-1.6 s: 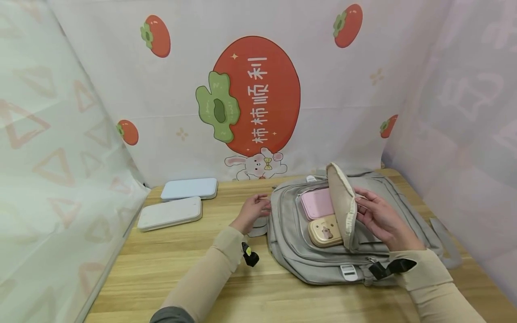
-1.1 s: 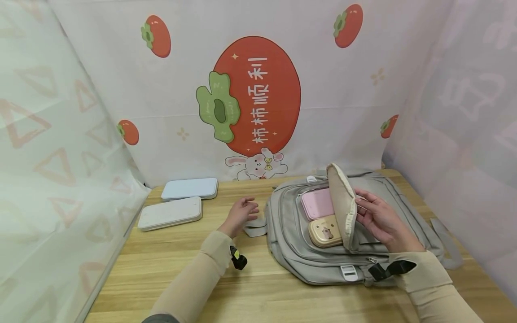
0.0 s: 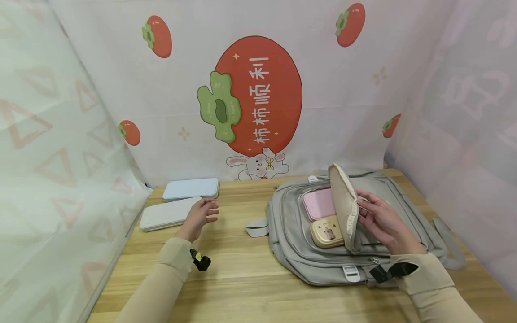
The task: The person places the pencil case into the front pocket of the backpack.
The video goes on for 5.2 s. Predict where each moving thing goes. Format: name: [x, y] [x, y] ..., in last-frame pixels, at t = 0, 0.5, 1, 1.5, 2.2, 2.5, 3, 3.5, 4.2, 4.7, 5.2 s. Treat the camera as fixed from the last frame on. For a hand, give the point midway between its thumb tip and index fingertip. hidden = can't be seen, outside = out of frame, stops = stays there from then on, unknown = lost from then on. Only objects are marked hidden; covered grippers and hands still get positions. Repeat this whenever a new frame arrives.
white pencil case: [170, 214] [170, 214] [170, 214] [173, 213] [174, 213] [178, 215] [178, 221] [170, 218] [174, 215] [178, 215] [184, 217]
left hand: [213, 202] [187, 201] [164, 199] [149, 209] [153, 216] [153, 216] [158, 224] [140, 224] [141, 219] [145, 218] [153, 217]

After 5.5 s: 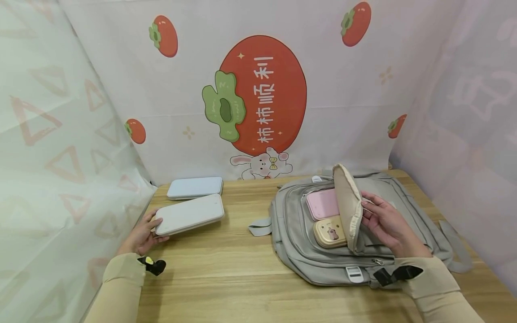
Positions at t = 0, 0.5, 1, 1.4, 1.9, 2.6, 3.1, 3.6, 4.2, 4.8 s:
white pencil case: [189, 214] [194, 214] [202, 210] [208, 206] [213, 206] [221, 206] [230, 208] [238, 208] [251, 212] [266, 215]
left hand: [158, 214] [164, 212] [172, 206] [178, 200] [184, 199] [191, 198] [199, 199] [208, 199] [221, 202] [234, 205]

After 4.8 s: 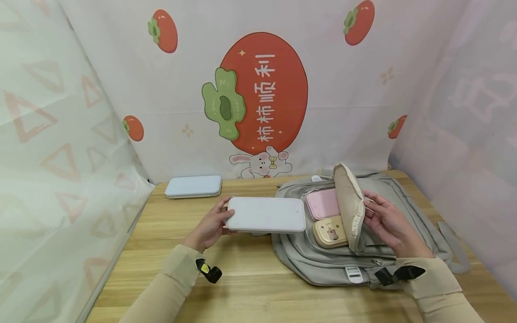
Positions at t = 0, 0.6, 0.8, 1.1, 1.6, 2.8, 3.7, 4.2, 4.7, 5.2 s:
white pencil case: [266, 215] [280, 217] [285, 219] [292, 223] [297, 225] [309, 227] [324, 230] [328, 229] stops
left hand: [233, 204] [249, 206] [254, 206] [260, 209] [265, 212] [278, 220] [306, 224] [312, 223] [318, 222] [324, 222]

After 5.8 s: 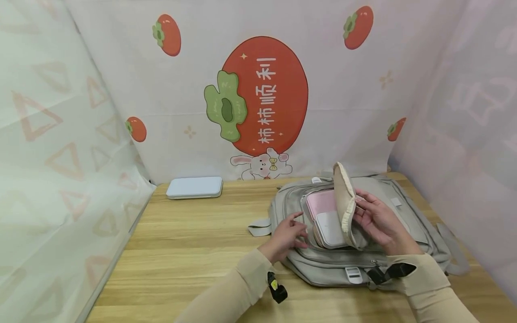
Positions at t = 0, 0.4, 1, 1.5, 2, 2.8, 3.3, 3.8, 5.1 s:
light blue pencil case: [195, 188] [195, 188] [195, 188] [195, 188] [195, 188] [194, 186] [194, 187] [196, 190] [203, 209]
left hand: [305, 220] [272, 211] [237, 201] [220, 195] [213, 191] [211, 193] [206, 191] [209, 197] [184, 205]

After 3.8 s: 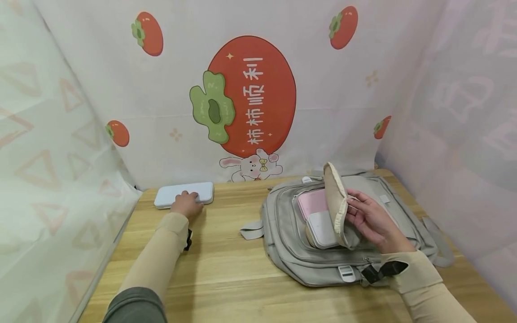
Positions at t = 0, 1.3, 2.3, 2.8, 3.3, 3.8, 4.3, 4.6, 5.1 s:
light blue pencil case: [184, 194] [193, 214] [194, 214] [192, 214] [190, 211] [190, 210] [191, 211] [193, 211] [195, 208]
left hand: [198, 201] [172, 210] [170, 216] [170, 216] [166, 217] [162, 214] stops

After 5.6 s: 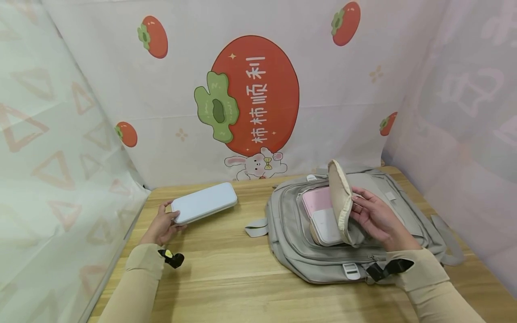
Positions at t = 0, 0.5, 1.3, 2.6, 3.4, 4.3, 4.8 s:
light blue pencil case: [204, 204] [207, 203] [212, 201] [226, 199] [232, 197] [243, 196] [252, 197]
left hand: [172, 207] [177, 205] [181, 203] [196, 199] [203, 197] [212, 195] [222, 196]

